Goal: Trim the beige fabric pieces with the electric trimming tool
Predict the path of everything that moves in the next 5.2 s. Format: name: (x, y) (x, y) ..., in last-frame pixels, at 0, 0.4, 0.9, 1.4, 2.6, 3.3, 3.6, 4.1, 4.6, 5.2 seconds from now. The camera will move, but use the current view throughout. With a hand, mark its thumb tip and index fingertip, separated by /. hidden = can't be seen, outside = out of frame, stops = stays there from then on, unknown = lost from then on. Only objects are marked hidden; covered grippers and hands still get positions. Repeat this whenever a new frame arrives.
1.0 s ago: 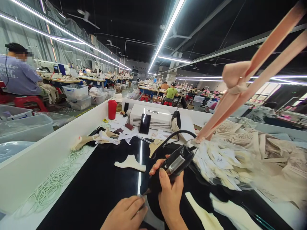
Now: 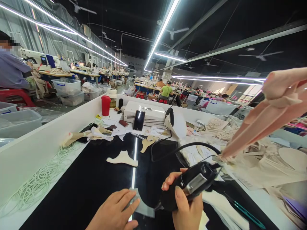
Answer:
black electric trimming tool: (191, 183) (191, 184) (194, 183) (189, 182) (161, 180) (143, 175) (140, 174) (144, 173) (149, 174) (147, 175)
translucent grey fabric piece: (141, 205) (135, 198) (132, 195) (133, 195) (128, 203) (121, 207) stops
left hand: (138, 220)/(139, 201) outside/(146, 212) outside/(152, 211) outside/(153, 211) (110, 216)/(115, 208) (108, 210)/(113, 205) (108, 212)/(115, 203) (108, 213)/(113, 206) (110, 223)/(112, 210) (108, 209)/(110, 208)
right hand: (178, 182)/(181, 173) (178, 183)/(181, 174) (180, 181)/(184, 173) (176, 180)/(180, 172) (147, 186)/(152, 170) (130, 177)/(138, 165) (126, 176)/(135, 164) (130, 176)/(137, 165) (135, 176)/(142, 164) (132, 177)/(140, 166)

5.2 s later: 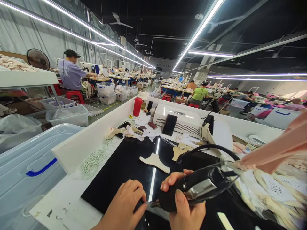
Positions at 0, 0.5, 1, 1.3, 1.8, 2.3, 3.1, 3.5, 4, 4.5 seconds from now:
black electric trimming tool: (196, 188) (193, 188) (194, 188) (189, 183) (188, 182) (191, 189) (224, 203) (214, 194) (204, 185) (203, 190)
translucent grey fabric piece: (154, 210) (154, 211) (154, 211) (154, 210) (154, 211) (151, 210) (163, 214) (162, 213) (162, 210) (159, 212)
left hand: (141, 205)/(144, 205) (140, 205)/(145, 205) (141, 207)/(147, 209) (141, 208)/(148, 211) (142, 209)/(148, 211) (137, 203)/(142, 208) (157, 213)/(163, 211) (153, 228)/(167, 203) outside/(164, 202) outside/(166, 202)
right hand: (178, 185)/(184, 175) (178, 185)/(182, 175) (176, 184)/(182, 175) (173, 183)/(179, 172) (172, 181)/(178, 172) (172, 185)/(177, 175) (205, 195)/(208, 183) (197, 188)/(201, 179) (187, 179)/(194, 171) (187, 186)/(191, 175)

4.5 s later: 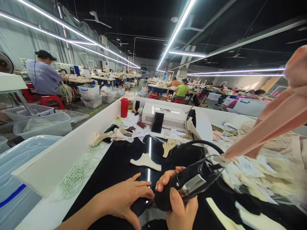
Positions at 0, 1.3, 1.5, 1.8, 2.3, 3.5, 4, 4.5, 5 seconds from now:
black electric trimming tool: (188, 184) (206, 184) (203, 184) (195, 183) (202, 188) (210, 191) (208, 190) (209, 198) (211, 208)
translucent grey fabric piece: (152, 214) (152, 206) (150, 203) (151, 207) (155, 208) (157, 206) (158, 207) (157, 209) (157, 214)
left hand: outside/(158, 202) (137, 195)/(140, 202) (138, 185)/(142, 190) (149, 225)/(156, 208) outside/(163, 214) outside/(164, 222) outside/(167, 223) outside/(166, 217) outside/(168, 217)
right hand: (173, 183)/(177, 171) (189, 181)/(194, 171) (186, 181)/(193, 168) (178, 182)/(188, 169) (184, 184)/(192, 174) (191, 185)/(200, 178) (188, 185)/(196, 179) (191, 192)/(197, 183) (194, 203)/(197, 188)

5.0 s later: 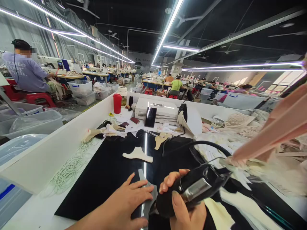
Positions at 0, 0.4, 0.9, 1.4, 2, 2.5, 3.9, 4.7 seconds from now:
black electric trimming tool: (191, 190) (193, 191) (197, 201) (200, 198) (204, 195) (206, 195) (192, 202) (217, 197)
translucent grey fabric piece: (148, 201) (148, 201) (149, 201) (154, 197) (154, 210) (154, 211) (149, 216) (158, 211)
left hand: (142, 226)/(158, 202) outside/(158, 198) outside/(159, 202) (142, 202)/(148, 200) (146, 224)/(159, 215) (146, 225)/(158, 215) outside/(156, 223) outside/(165, 215)
right hand: (177, 186)/(181, 174) (176, 188)/(181, 176) (179, 198)/(182, 182) unknown

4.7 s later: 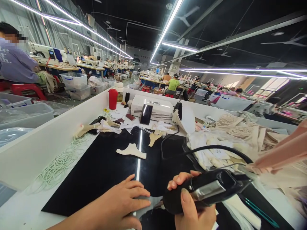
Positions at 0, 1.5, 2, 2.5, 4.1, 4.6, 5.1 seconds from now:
black electric trimming tool: (204, 190) hidden (255, 168) stops
translucent grey fabric piece: (149, 204) hidden hidden (133, 164) hidden hidden hidden

